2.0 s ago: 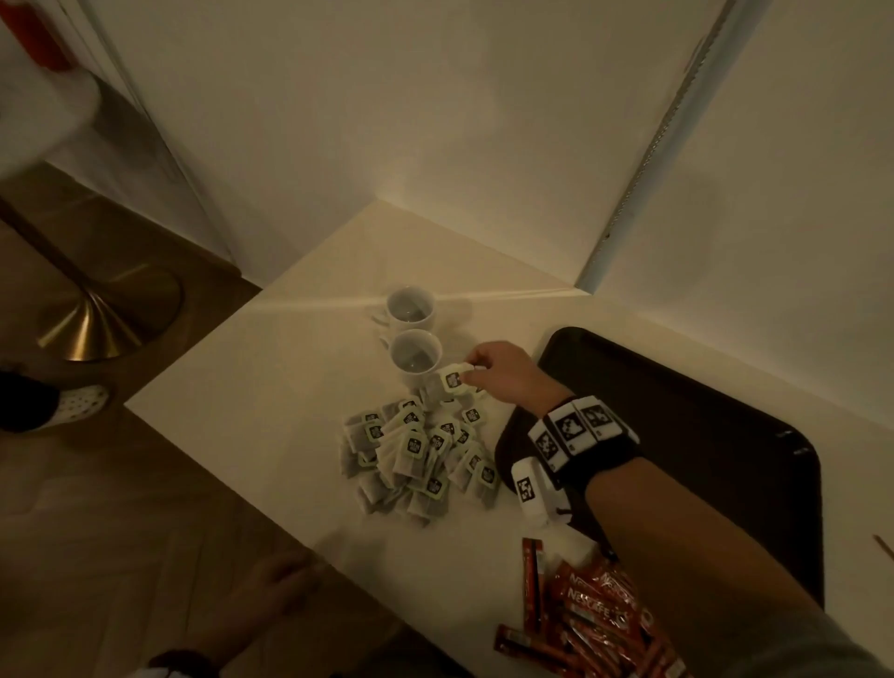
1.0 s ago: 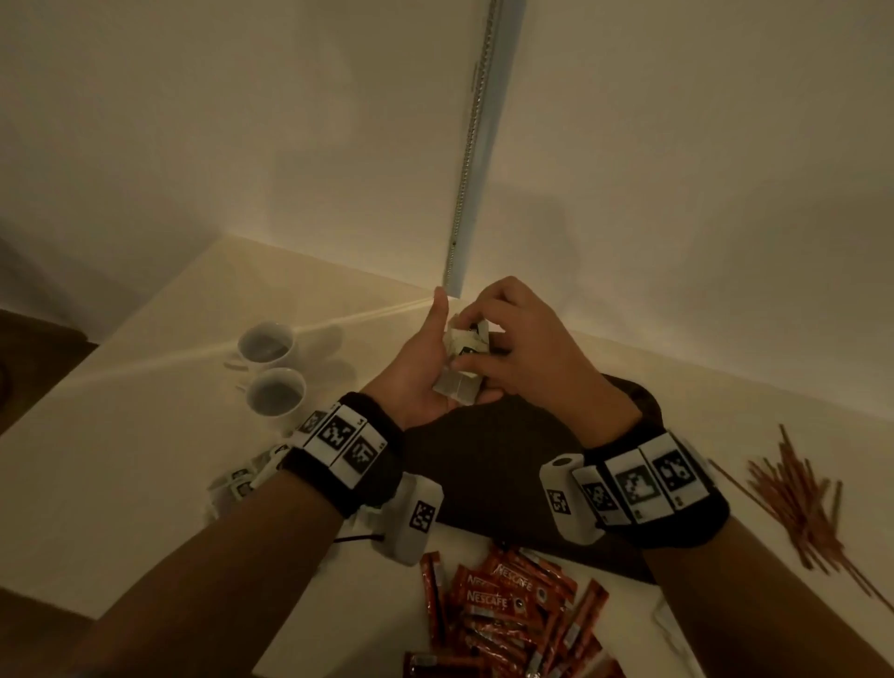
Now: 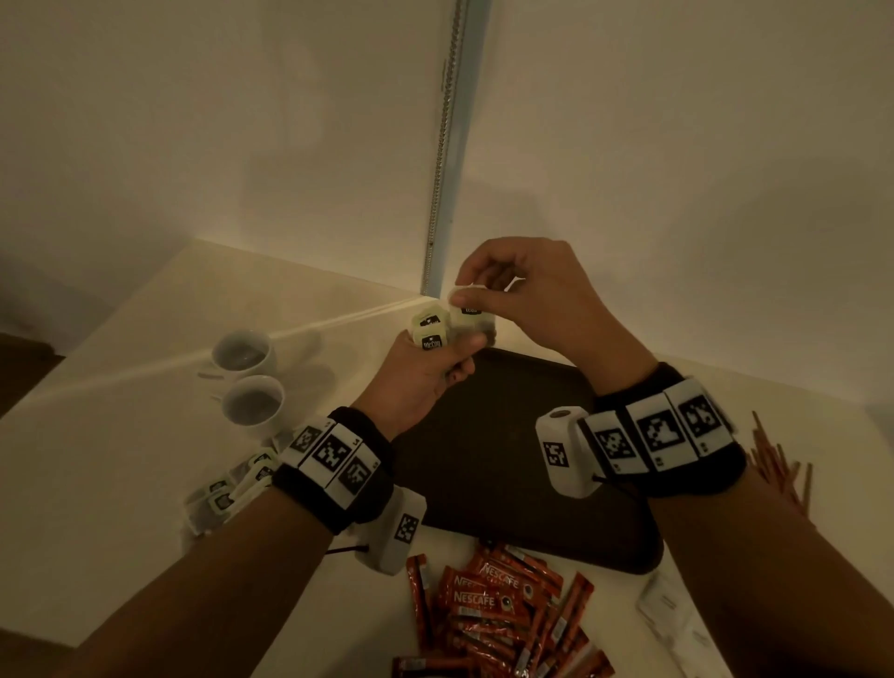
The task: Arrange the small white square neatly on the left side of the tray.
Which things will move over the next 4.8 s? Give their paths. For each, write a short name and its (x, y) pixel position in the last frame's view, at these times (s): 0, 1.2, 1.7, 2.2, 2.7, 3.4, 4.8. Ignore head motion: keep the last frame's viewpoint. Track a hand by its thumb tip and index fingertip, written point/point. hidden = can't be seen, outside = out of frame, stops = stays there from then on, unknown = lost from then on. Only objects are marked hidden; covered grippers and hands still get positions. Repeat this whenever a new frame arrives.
white tea bag: (474, 316) (463, 321) (447, 324) (423, 355) (426, 344) hidden (427, 343)
white tea bag: hidden hidden hidden hidden hidden (398, 308) (451, 359)
white tea bag: (429, 333) (422, 331) (376, 361) (327, 336) (338, 342) (382, 306) (368, 306)
left hand: (482, 340)/(481, 322) (468, 344)/(465, 328) (364, 309)/(406, 338) (279, 289)/(359, 314) (292, 292)/(368, 322) (352, 256)/(424, 284) (372, 300)/(382, 295)
right hand: (449, 298)/(458, 287) (449, 296)/(456, 290) (458, 312)/(449, 303) (428, 345)/(428, 344) (437, 332)/(430, 329) (390, 302)/(394, 285) (455, 345)/(453, 340)

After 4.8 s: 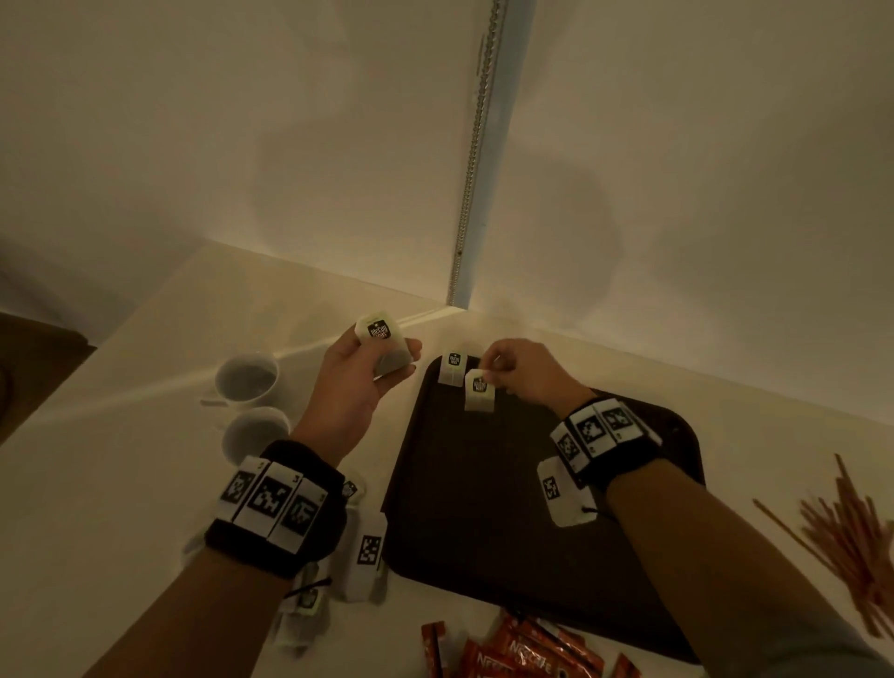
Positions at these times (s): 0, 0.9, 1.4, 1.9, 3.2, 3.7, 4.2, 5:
white tea bag: (479, 391) (477, 372) stops
white tea bag: (383, 344) (388, 340) (448, 278) (457, 264) (504, 383) stops
white tea bag: hidden hidden hidden hidden hidden hidden (344, 493) (330, 468)
left hand: (388, 337)/(400, 331) (341, 295)/(404, 321) (453, 305)/(451, 278) (453, 291)/(456, 272) (264, 585)/(285, 564) (251, 538)/(268, 511) outside/(255, 675) (235, 577)/(257, 546)
right hand: (485, 377)/(482, 370) (470, 326)/(475, 322) (464, 255)/(462, 246) (469, 232)/(470, 229) (510, 367)/(510, 367) (506, 364)/(506, 363) (339, 517)/(338, 469) (330, 462)/(329, 450)

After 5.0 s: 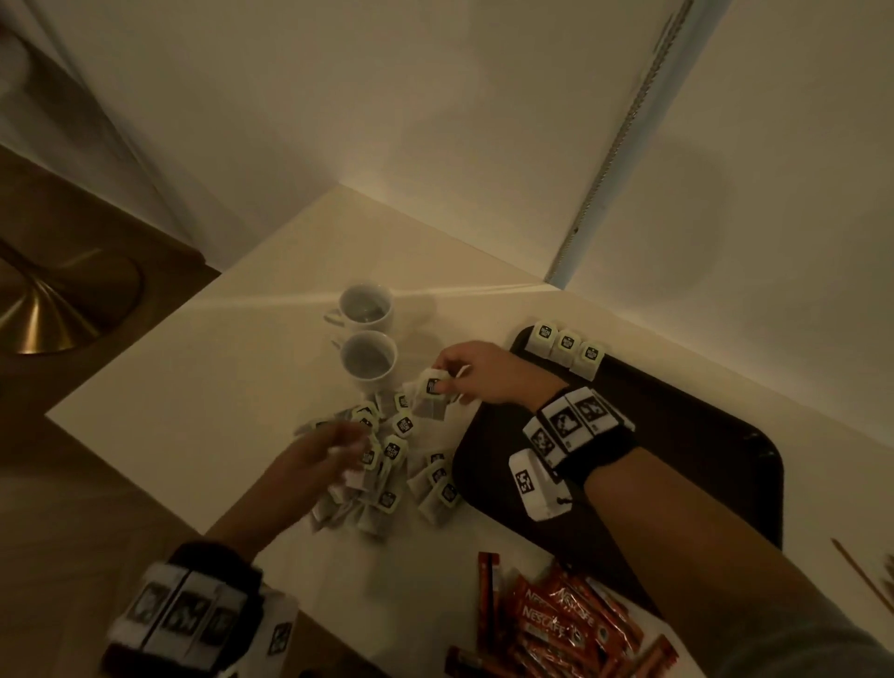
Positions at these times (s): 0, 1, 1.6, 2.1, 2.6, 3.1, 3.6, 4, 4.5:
white tea bag: hidden hidden (497, 300) (566, 295) (571, 292) (577, 297) (537, 369) (537, 352) (551, 346)
white tea bag: (432, 393) (374, 335) (448, 322) (523, 313) (527, 313) (506, 320) (463, 326) (463, 320) (502, 322)
left hand: (361, 449)/(373, 434) (387, 334)/(402, 307) (500, 323)/(492, 323) (588, 306)/(593, 302) (590, 313)/(598, 306) (546, 306)/(552, 308) (433, 263)/(500, 298) (424, 260)/(499, 298) (478, 249)/(550, 292)
right hand: (435, 387)/(433, 378) (402, 425)/(410, 418) (497, 273)/(499, 263) (547, 259)/(557, 256) (554, 261)/(561, 258) (580, 270)/(582, 266) (546, 357)/(546, 353) (553, 339)/(554, 338) (505, 302)/(508, 282)

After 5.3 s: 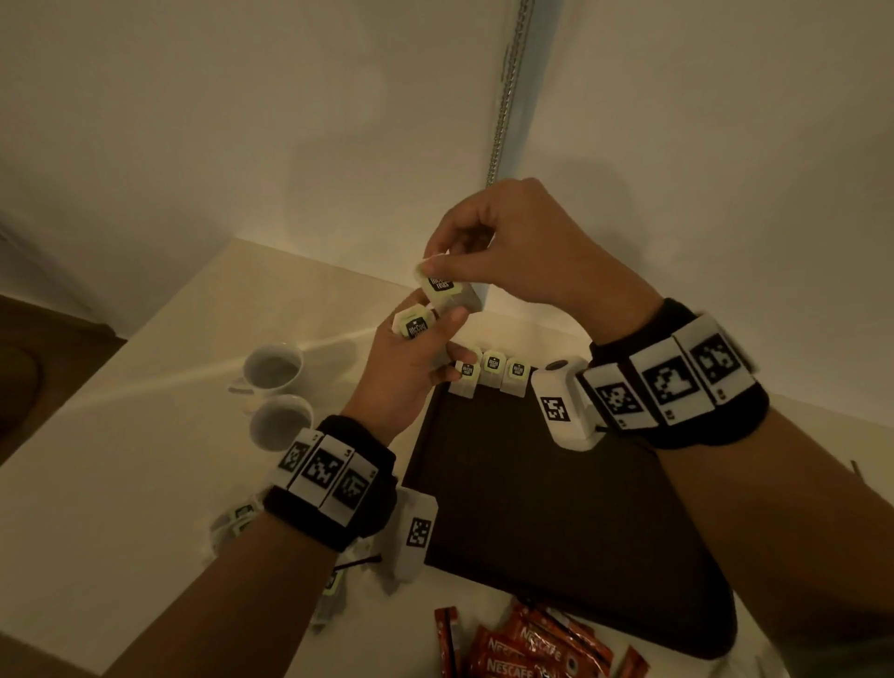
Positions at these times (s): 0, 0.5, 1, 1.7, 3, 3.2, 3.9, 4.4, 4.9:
white tea bag: (451, 289) (449, 288) (458, 281) (472, 290) (487, 385) stops
white tea bag: (413, 326) (412, 321) (410, 324) (429, 330) (391, 354) (405, 352) (457, 288) (464, 305) (478, 302)
left hand: (465, 308)/(466, 295) (463, 301)/(467, 295) (468, 308)/(456, 287) (470, 313)/(477, 305) (342, 307)/(416, 321) (354, 298)/(429, 317) (480, 291)/(490, 286) (485, 331)/(488, 288) (486, 320)/(488, 298)
right hand: (420, 262)/(426, 258) (421, 265)/(431, 261) (444, 255)/(452, 252) (467, 274)/(464, 260) (496, 370)/(498, 367) (459, 312)/(462, 313) (436, 270)/(441, 265) (443, 276)/(449, 270) (467, 275)/(473, 271)

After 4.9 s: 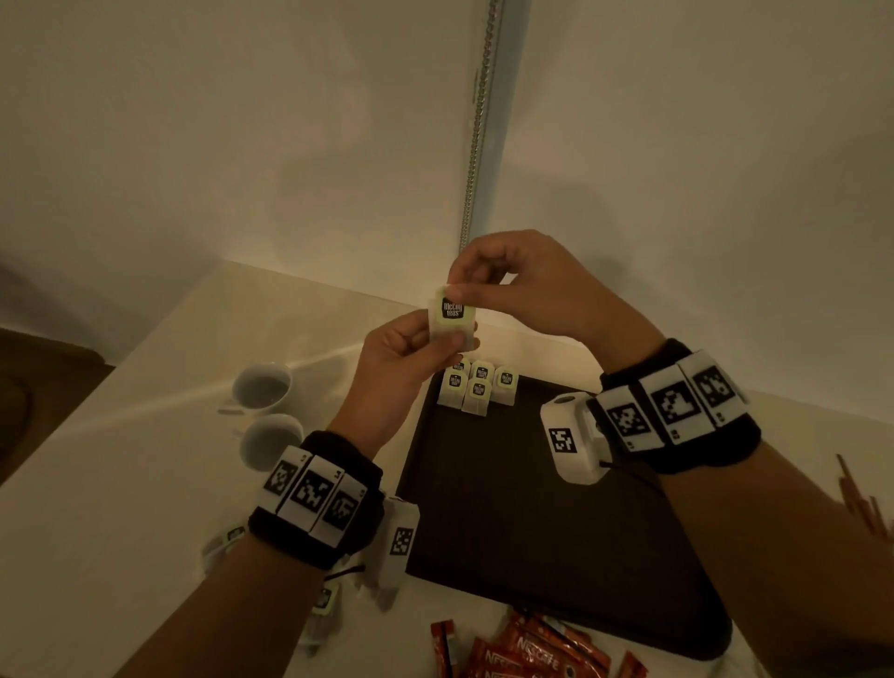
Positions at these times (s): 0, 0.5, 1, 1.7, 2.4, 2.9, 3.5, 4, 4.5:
white tea bag: (451, 317) (474, 338) (506, 418) (500, 402) stops
white tea bag: hidden hidden hidden hidden hidden hidden (431, 396) (451, 341) (444, 328)
white tea bag: hidden hidden (375, 574) (375, 574) (354, 567) (330, 499) (418, 434) (410, 372) (403, 368)
left hand: (465, 333)/(465, 312) (475, 365)/(463, 324) (325, 561)/(341, 548) (264, 633)/(282, 613) outside (271, 500)/(299, 501) (425, 394)/(460, 408) (456, 366)/(452, 362) (448, 353)/(450, 348)
right hand: (443, 291)/(449, 287) (476, 317)/(478, 311) (512, 405)/(514, 399) (501, 385)/(504, 375) (369, 568)/(352, 530) (339, 497)/(330, 477) (431, 378)/(431, 369) (436, 319)/(437, 311) (448, 311)/(454, 298)

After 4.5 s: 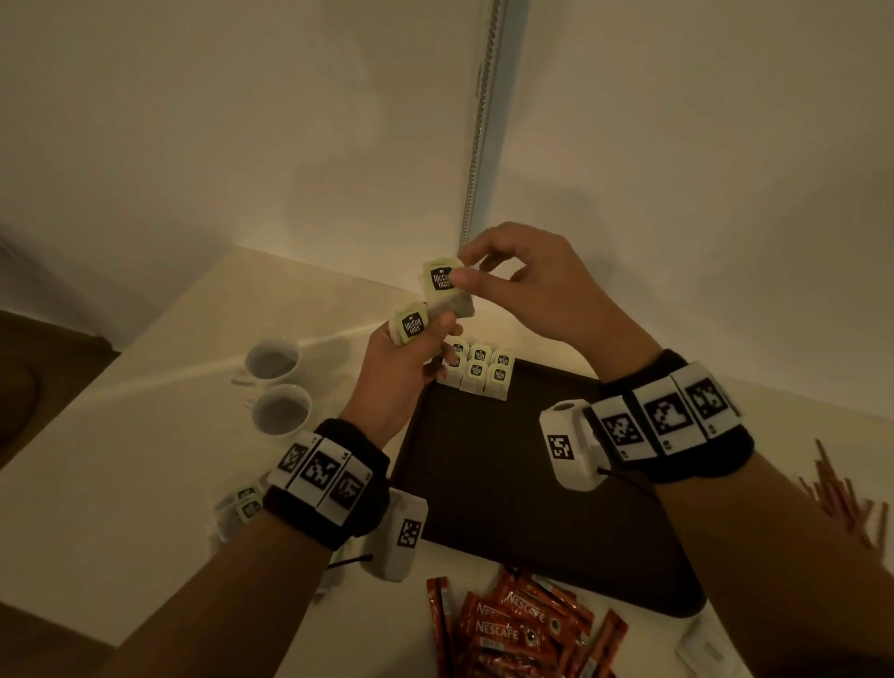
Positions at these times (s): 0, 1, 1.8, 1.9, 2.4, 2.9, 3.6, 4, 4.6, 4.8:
white tea bag: (447, 287) (452, 291) (452, 292) (460, 294) (451, 404) (450, 383) (447, 374) stops
white tea bag: hidden hidden hidden hidden hidden hidden (419, 336) (421, 317) (439, 260) (439, 262)
white tea bag: (409, 324) (415, 325) (416, 322) (414, 325) (359, 347) (365, 346) (417, 340) (414, 323) (409, 297) (407, 298)
left hand: (450, 316)/(452, 312) (452, 318)/(458, 314) (463, 318)/(464, 309) (443, 317)/(453, 315) (317, 312)/(388, 335) (324, 316)/(392, 338) (399, 298)/(444, 327) (390, 281)/(436, 296) (455, 294)/(447, 295) (450, 294)/(450, 291)
right hand: (451, 274)/(456, 262) (452, 282)/(458, 270) (457, 269)/(449, 255) (465, 270)/(453, 259) (457, 390)/(457, 385) (460, 367)/(460, 365) (420, 304)/(419, 298) (426, 304)/(426, 289) (430, 235)/(434, 230) (436, 235)/(439, 234)

